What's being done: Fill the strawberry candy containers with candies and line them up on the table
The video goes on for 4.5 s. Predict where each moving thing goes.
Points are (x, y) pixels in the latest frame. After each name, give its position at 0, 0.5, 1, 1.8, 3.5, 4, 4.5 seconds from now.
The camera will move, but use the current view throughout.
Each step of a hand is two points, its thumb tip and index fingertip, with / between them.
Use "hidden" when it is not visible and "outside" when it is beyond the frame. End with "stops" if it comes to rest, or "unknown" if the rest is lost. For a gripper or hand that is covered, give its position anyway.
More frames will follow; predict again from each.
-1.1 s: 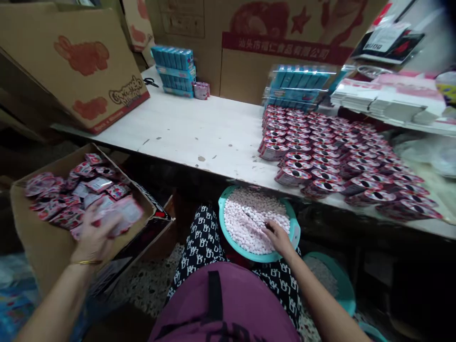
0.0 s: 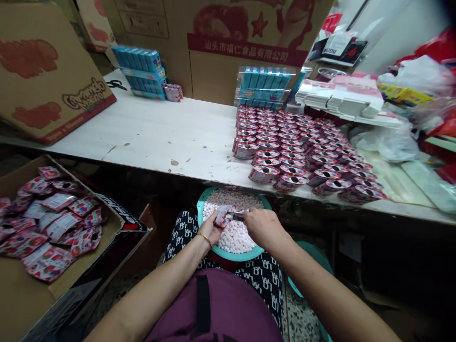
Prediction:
pink strawberry candy container: (223, 216) (211, 209) (215, 213) (214, 210) hidden hidden hidden
narrow metal candy scoop: (237, 217) (234, 225) (240, 218) (239, 220) hidden hidden (236, 223)
pink strawberry candy container: hidden hidden hidden hidden hidden (69, 246) (151, 223)
left hand: (217, 210)/(220, 209) (206, 208)/(210, 207) (208, 209)/(213, 207) (211, 209)/(215, 207) (89, 208)/(84, 204) (82, 245)/(73, 239) (154, 232)/(153, 213)
right hand: (250, 220)/(249, 224) (237, 228)/(235, 222) (250, 226)/(246, 222) (251, 227)/(246, 221) unknown

